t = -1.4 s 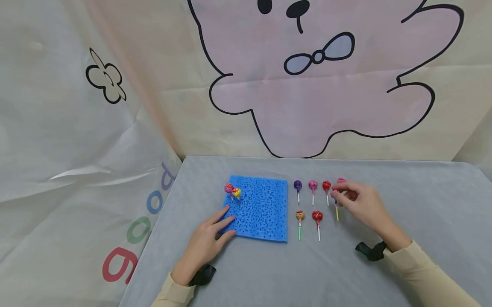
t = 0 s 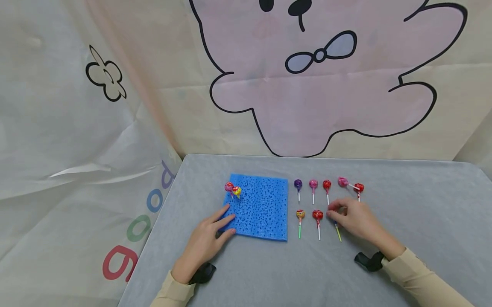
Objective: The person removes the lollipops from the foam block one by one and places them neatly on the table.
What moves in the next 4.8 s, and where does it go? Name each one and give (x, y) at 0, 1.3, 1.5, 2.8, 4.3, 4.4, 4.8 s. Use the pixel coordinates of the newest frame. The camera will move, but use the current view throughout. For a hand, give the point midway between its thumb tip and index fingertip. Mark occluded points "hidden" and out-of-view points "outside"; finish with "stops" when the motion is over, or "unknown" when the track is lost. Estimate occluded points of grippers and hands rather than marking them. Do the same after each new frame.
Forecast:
right hand: (332, 214) (329, 192) (322, 192) (263, 190) (236, 190) (236, 190) (235, 184)

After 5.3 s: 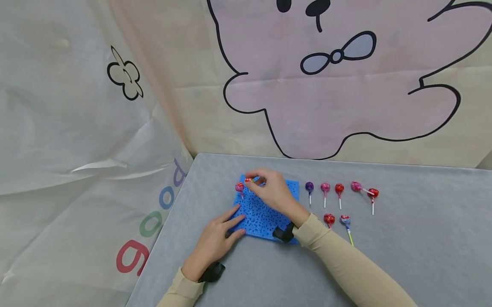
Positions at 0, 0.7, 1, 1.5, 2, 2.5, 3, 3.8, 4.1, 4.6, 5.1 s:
yellow lollipop: (249, 182) (264, 180) (277, 179) (307, 176) (331, 177) (353, 181) (365, 187) (373, 198) (374, 201) (372, 215) (366, 225)
right hand: (248, 181) (263, 179) (277, 177) (308, 174) (331, 174) (354, 177) (368, 182) (375, 188) (373, 190) (369, 204) (362, 216)

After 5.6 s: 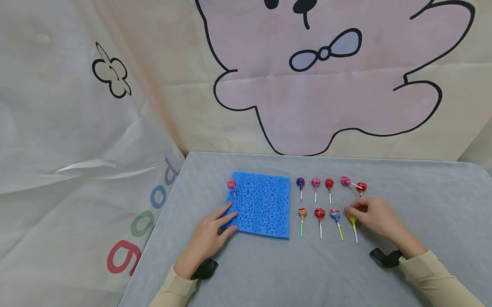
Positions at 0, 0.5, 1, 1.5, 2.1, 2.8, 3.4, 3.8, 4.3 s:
right hand: (351, 214) (353, 199) (350, 182) (328, 182) (293, 176) (258, 182) (235, 184) (228, 185) (228, 186)

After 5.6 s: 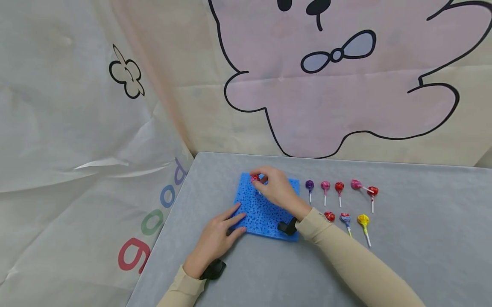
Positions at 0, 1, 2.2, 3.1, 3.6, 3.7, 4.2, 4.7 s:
pink lollipop with red label: (255, 181) (287, 179) (330, 183) (366, 189) (386, 194) (387, 194) (388, 207) (390, 216)
right hand: (253, 180) (287, 178) (331, 181) (368, 188) (389, 191) (390, 191) (388, 198) (387, 205)

